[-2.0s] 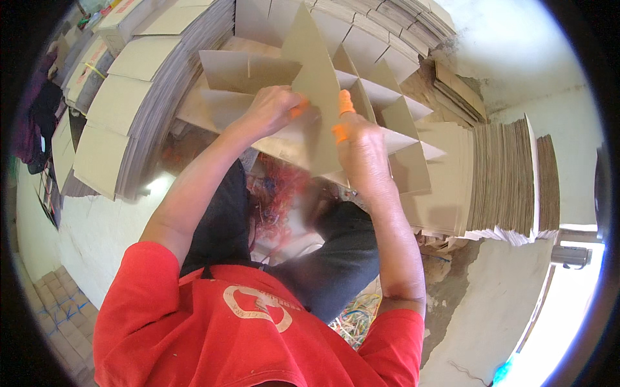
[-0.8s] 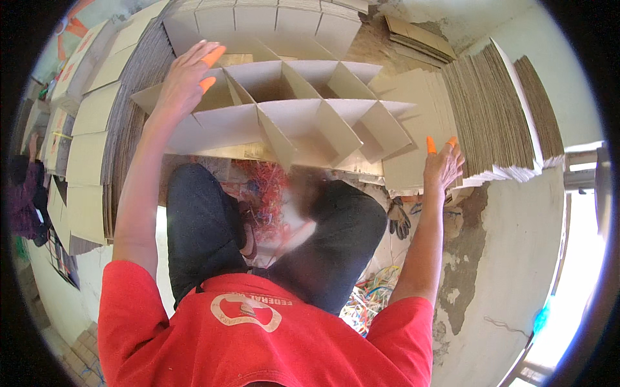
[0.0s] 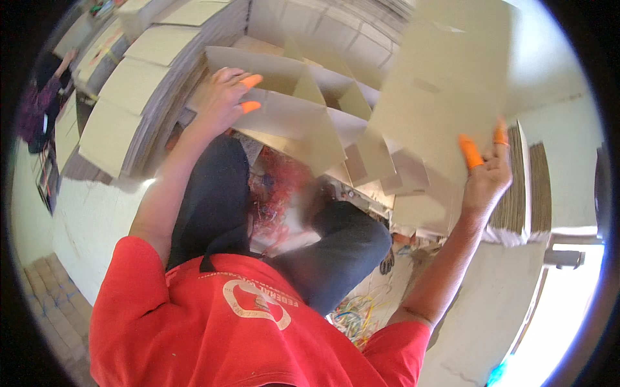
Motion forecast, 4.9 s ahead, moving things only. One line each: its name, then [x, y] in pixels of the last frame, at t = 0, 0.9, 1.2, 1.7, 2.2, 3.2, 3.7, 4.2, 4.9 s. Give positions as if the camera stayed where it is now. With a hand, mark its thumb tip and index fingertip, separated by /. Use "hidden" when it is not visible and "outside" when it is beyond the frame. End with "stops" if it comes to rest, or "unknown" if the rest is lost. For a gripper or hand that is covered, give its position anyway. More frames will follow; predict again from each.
cardboard partition grid: [295, 116] [263, 101] [264, 110] [319, 109] [313, 113] outside outside [206, 3] hidden
short slotted cardboard divider: [318, 131] [325, 157] [325, 155] [319, 154] hidden hidden hidden hidden hidden
short slotted cardboard divider: [444, 82] [263, 54] [249, 63] [255, 90] [282, 95] hidden hidden hidden hidden
short slotted cardboard divider: hidden hidden [438, 180] [438, 180] [438, 180] [438, 180] [437, 180] [496, 155] [454, 75]
left hand: [252, 101]/[258, 77] [258, 96]/[263, 93] [257, 94]/[263, 91] [259, 97]/[267, 91] [278, 109]/[313, 64] outside [167, 29]/[171, 25] [174, 48]/[168, 41] [361, 48]/[372, 35]
right hand: [468, 142]/[497, 122] [333, 73]/[342, 33] [310, 78]/[311, 43] [282, 110]/[284, 89] [376, 123]/[386, 116] [439, 211]/[453, 205] [448, 203]/[457, 211] [482, 201]/[481, 201] [444, 130]/[467, 128]

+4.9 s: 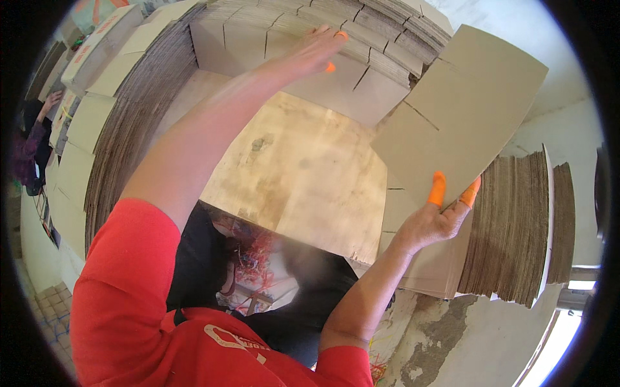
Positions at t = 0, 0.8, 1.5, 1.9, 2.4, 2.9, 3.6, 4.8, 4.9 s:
short slotted cardboard divider: [455, 121] [444, 109] [416, 96] [456, 112] [448, 118] [442, 115] [411, 109] [404, 109] [404, 110]
long slotted cardboard strip: [295, 73] [296, 70] [289, 85] [290, 77] [290, 73] [290, 68] [282, 80] [312, 140] [313, 141]
long slotted cardboard strip: hidden hidden hidden hidden hidden hidden [284, 50] [294, 64] [294, 65]
left hand: [328, 64]/[339, 43] [328, 64]/[339, 60] [334, 86]/[341, 87] [335, 75]/[343, 71] [337, 70]/[342, 66] [334, 82]/[341, 75] [339, 84]/[344, 86] [335, 61]/[352, 51] [336, 60]/[352, 51]
right hand: [442, 179]/[477, 176] [435, 167]/[471, 164] [411, 153]/[452, 142] [441, 171]/[480, 169] [440, 173]/[474, 167] [437, 167]/[476, 163] [410, 159]/[444, 142] [393, 186]/[416, 159] [393, 187]/[416, 159]

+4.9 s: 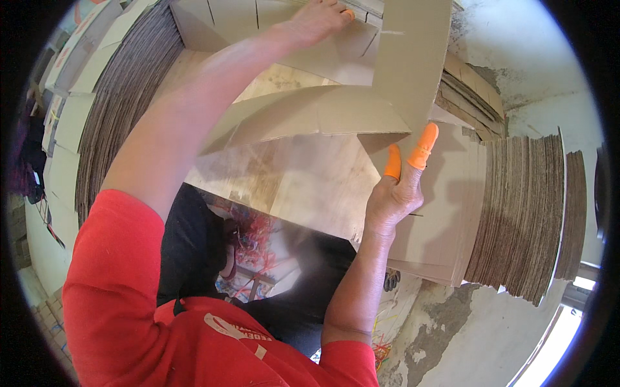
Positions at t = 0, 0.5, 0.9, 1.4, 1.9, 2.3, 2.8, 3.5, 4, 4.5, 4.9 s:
short slotted cardboard divider: [407, 77] [402, 78] [405, 91] [407, 113] [369, 156] [373, 172] [373, 175] [382, 228] stops
long slotted cardboard strip: [300, 114] [291, 123] [293, 130] [278, 176] [264, 197] [276, 187] [255, 181] [232, 165] stops
long slotted cardboard strip: [281, 34] [277, 34] [276, 35] [283, 69] [268, 111] [287, 119] [260, 118] [226, 106] [223, 104] stops
short slotted cardboard divider: [441, 203] [441, 203] [441, 203] [441, 203] [441, 203] [438, 202] [497, 185] [392, 151] [368, 144] [375, 140] [359, 151]
left hand: [327, 26]/[346, 16] [327, 28]/[340, 23] [350, 39]/[365, 32] [341, 58]/[352, 51] [327, 114]/[334, 90] [223, 124]/[221, 84] [231, 175]/[235, 137] [260, 162]/[268, 150] [260, 161]/[270, 148] stops
right hand: [396, 165]/[422, 134] [397, 174]/[422, 139] [399, 185]/[423, 150] [392, 224]/[422, 193] [376, 228]/[383, 203] [446, 221]/[473, 218] [500, 233]/[513, 235] [445, 211]/[495, 156] [424, 197]/[462, 135] [436, 197]/[473, 137] [416, 201]/[450, 137]

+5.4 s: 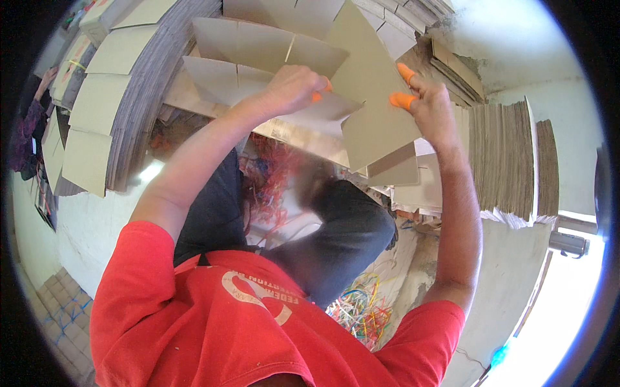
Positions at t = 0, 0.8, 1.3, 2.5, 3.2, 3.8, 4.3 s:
short slotted cardboard divider: [397, 169] [392, 133] [391, 136] [394, 164] [396, 117] [394, 134] [393, 131]
long slotted cardboard strip: [286, 102] [316, 109] [301, 107] [277, 100] [288, 97] [316, 109] [317, 108]
long slotted cardboard strip: [291, 53] [321, 66] [306, 63] [268, 42] [282, 46] [320, 66] [320, 64]
short slotted cardboard divider: [373, 92] [358, 114] [354, 115] [347, 154] [345, 151] [359, 114] [360, 115]
short slotted cardboard divider: [431, 179] [436, 155] [497, 123] [317, 46] [287, 81] [306, 98] [307, 100]
left hand: [316, 96]/[323, 90] [283, 93]/[293, 70] [274, 87]/[279, 71] [286, 82]/[289, 76] [287, 81]/[289, 75] [275, 86]/[279, 75] [275, 84]/[280, 70]
right hand: [395, 98]/[400, 72] [445, 187]/[456, 183] [493, 164]/[507, 166] [386, 73]/[406, 37] [310, 105]/[312, 77] [441, 180]/[455, 179] [451, 180]/[464, 184]

